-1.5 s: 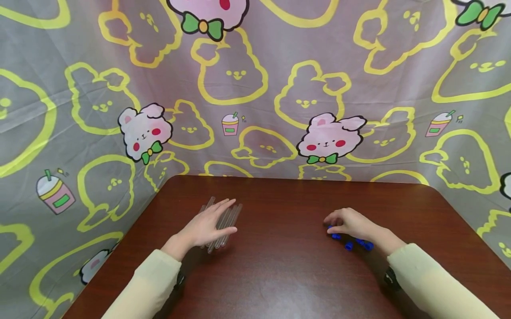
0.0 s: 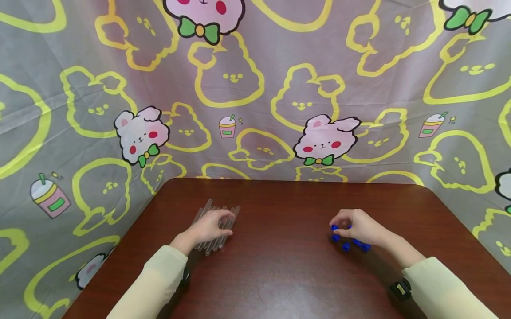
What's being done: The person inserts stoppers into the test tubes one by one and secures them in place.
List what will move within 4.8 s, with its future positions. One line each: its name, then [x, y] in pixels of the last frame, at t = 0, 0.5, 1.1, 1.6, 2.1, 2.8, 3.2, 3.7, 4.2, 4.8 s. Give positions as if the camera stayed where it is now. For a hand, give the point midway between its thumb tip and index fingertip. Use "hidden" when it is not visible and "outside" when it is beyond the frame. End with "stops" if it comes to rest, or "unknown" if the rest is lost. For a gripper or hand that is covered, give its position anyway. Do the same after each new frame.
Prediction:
clear test tube: [230, 226] [232, 228] [239, 233] [242, 234] [250, 226] [267, 226] [273, 226] [277, 227] [281, 225] [281, 223]
blue stopper: [335, 228] [340, 232] [346, 233] [350, 227] [342, 216] [329, 213] [324, 211] [321, 214] [316, 217] [315, 213]
left hand: [233, 226] [235, 229] [240, 234] [242, 235] [248, 229] [264, 230] [270, 231] [274, 231] [277, 231] [279, 226]
right hand: [333, 230] [338, 234] [344, 236] [348, 230] [339, 218] [330, 215] [323, 214] [321, 216] [315, 221] [314, 215]

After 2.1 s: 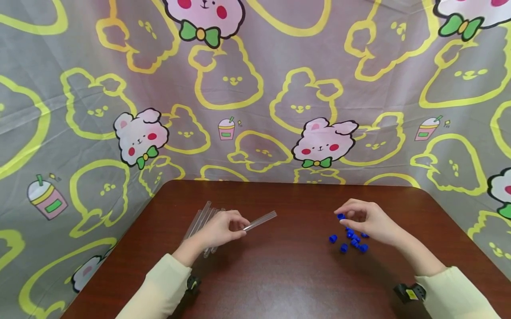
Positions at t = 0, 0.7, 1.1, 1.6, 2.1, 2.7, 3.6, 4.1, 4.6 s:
clear test tube: [249, 228] [266, 227] [273, 228] [277, 228] [280, 227] [280, 224] [281, 224] [284, 227] [290, 228]
blue stopper: [341, 217] [328, 214] [323, 213] [319, 215] [314, 218] [313, 215] [313, 215] [312, 216] [309, 216]
left hand: [247, 231] [264, 232] [269, 232] [274, 233] [276, 232] [278, 228] [279, 228] [284, 229] [292, 231]
right hand: [338, 219] [329, 216] [322, 216] [319, 218] [314, 222] [313, 216] [311, 217] [310, 219] [308, 220]

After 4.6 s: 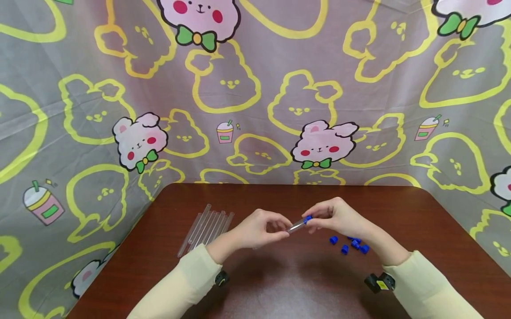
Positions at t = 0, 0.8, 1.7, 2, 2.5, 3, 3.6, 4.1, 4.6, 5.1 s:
blue stopper: [307, 219] [302, 217] [300, 213] [301, 212] [300, 210] [293, 213] [294, 216] [290, 212] [294, 214] [294, 214]
left hand: [290, 234] [286, 233] [287, 228] [289, 226] [292, 223] [289, 224] [290, 225] [290, 222] [288, 222] [281, 223]
right hand: [306, 223] [311, 220] [335, 233] [341, 236] [346, 239] [348, 241] [351, 239] [351, 239] [345, 236] [338, 235]

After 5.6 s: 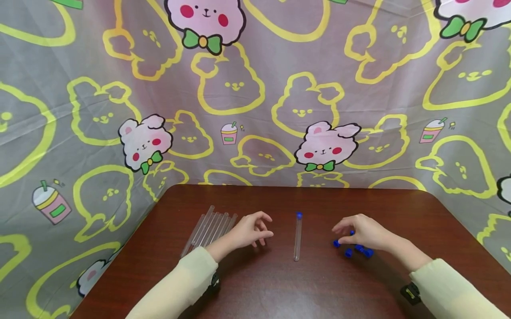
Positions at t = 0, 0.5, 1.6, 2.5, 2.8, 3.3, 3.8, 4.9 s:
blue stopper: [337, 244] [337, 244] [339, 239] [352, 235] [353, 237] [355, 241] [357, 246] [359, 250]
left hand: [272, 229] [261, 232] [247, 229] [238, 226] [234, 223] [229, 226] [229, 230] [236, 232]
right hand: [336, 238] [334, 243] [335, 242] [349, 238] [352, 239] [355, 242] [356, 248] [359, 253]

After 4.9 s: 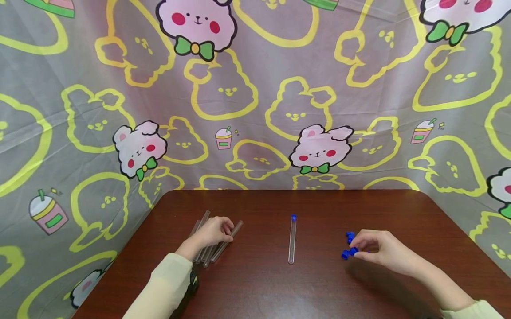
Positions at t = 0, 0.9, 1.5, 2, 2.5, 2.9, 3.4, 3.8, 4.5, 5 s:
clear test tube: [224, 243] [227, 241] [230, 237] [237, 234] [249, 232] [255, 230] [258, 231] [260, 231] [263, 230] [267, 228]
blue stopper: [353, 251] [351, 247] [340, 233] [330, 222] [316, 213] [308, 211] [300, 213] [293, 215] stops
left hand: [232, 236] [233, 235] [235, 235] [242, 232] [254, 231] [261, 230] [264, 230] [266, 231] [270, 230] [274, 228]
right hand: [353, 253] [351, 248] [339, 236] [329, 224] [317, 216] [309, 213] [301, 216] [294, 218] stops

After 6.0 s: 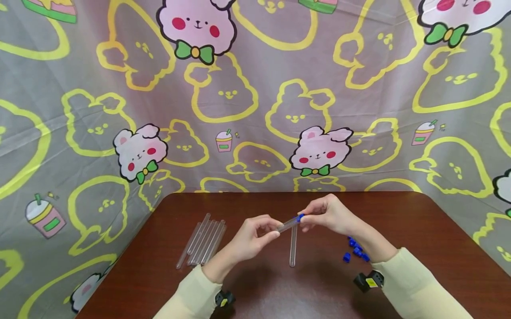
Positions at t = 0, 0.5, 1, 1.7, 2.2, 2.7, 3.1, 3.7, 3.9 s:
blue stopper: [300, 218] [298, 223] [294, 221] [294, 226] [298, 221] [299, 217] [297, 215] [289, 220] [287, 220]
left hand: [282, 232] [280, 236] [273, 234] [274, 236] [279, 234] [278, 231] [277, 229] [269, 231] [268, 231]
right hand: [300, 221] [298, 225] [293, 225] [294, 229] [298, 224] [303, 215] [308, 216] [323, 225] [328, 228]

